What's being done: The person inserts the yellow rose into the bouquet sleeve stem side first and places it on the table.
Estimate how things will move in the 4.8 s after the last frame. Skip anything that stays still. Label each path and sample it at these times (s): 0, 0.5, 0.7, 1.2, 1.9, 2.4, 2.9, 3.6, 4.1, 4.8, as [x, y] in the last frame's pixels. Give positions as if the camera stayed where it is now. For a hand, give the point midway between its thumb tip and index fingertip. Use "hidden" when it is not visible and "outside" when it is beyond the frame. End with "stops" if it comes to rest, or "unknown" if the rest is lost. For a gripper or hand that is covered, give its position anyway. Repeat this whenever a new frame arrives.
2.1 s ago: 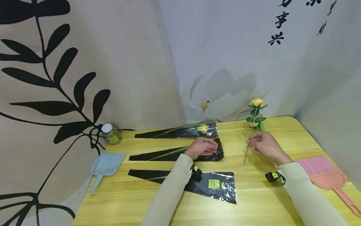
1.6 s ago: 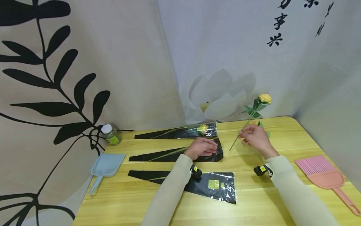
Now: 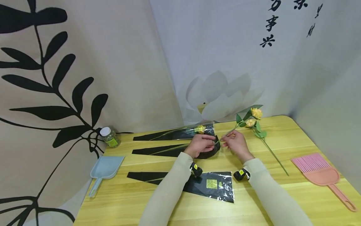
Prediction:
yellow rose: [238, 126] [233, 127] [232, 128] [230, 127] [232, 130] [228, 131] [223, 133] [222, 133] [222, 133] [217, 135]
left hand: [212, 141] [212, 137] [212, 137] [210, 136] [210, 136] [211, 135] [211, 134] [209, 134] stops

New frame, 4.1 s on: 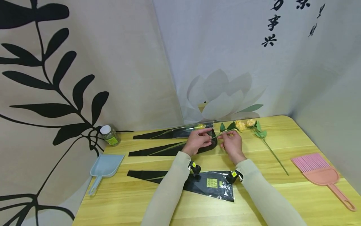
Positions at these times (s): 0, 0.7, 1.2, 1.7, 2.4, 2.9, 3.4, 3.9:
yellow rose: [222, 132] [217, 134] [215, 135] [215, 135] [214, 135] [213, 135] stops
right hand: [221, 133] [214, 135] [213, 134] [218, 130] [217, 132] [213, 133] [210, 134] [210, 134]

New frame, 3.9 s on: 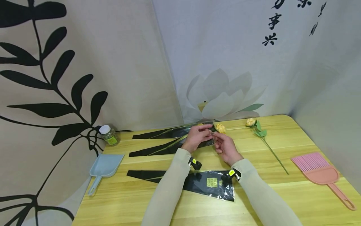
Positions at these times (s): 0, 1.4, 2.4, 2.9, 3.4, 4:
yellow rose: [212, 132] [211, 133] [205, 134] [203, 135] [203, 136] [202, 138]
right hand: [210, 133] [221, 127] [213, 130] [210, 133] [212, 131] [208, 134]

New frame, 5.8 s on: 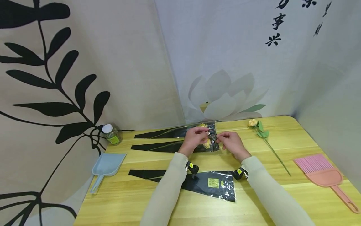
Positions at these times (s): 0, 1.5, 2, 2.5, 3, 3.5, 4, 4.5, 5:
left hand: [205, 132] [192, 143] [189, 141] [185, 150] [190, 170] [190, 174] [191, 173] [190, 171] [200, 167]
right hand: [213, 136] [212, 136] [214, 137] [218, 148] [221, 161] [221, 171] [228, 173] [227, 170] [225, 167]

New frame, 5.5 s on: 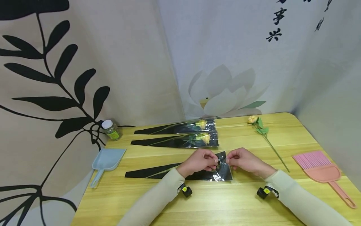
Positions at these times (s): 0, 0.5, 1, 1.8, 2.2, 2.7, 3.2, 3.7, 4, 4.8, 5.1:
yellow rose: [265, 135] [265, 135] [265, 135] [265, 135] [265, 135] [265, 135] [265, 135] [264, 137] [264, 136] [256, 133] [251, 130]
right hand: [222, 162] [219, 161] [216, 161] [224, 160] [235, 151] [252, 139] [265, 140] [264, 146] [263, 147] [250, 145] [244, 142]

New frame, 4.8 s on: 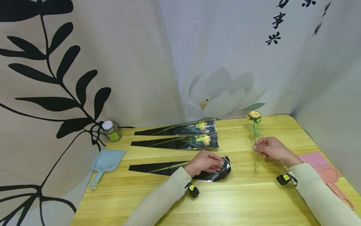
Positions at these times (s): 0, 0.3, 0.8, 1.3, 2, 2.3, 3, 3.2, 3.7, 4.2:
yellow rose: [256, 134] [250, 132] [249, 129] [247, 130] [244, 133] [243, 135] [238, 139] stops
black bouquet sleeve: [180, 168] [180, 168] [180, 169] [181, 169] [182, 160] stops
left hand: [220, 163] [220, 163] [220, 162] [221, 161] [220, 154] [220, 152] stops
right hand: [250, 147] [243, 143] [239, 140] [235, 142] [230, 145] [228, 146] [223, 150] [223, 150] [225, 147] [230, 143]

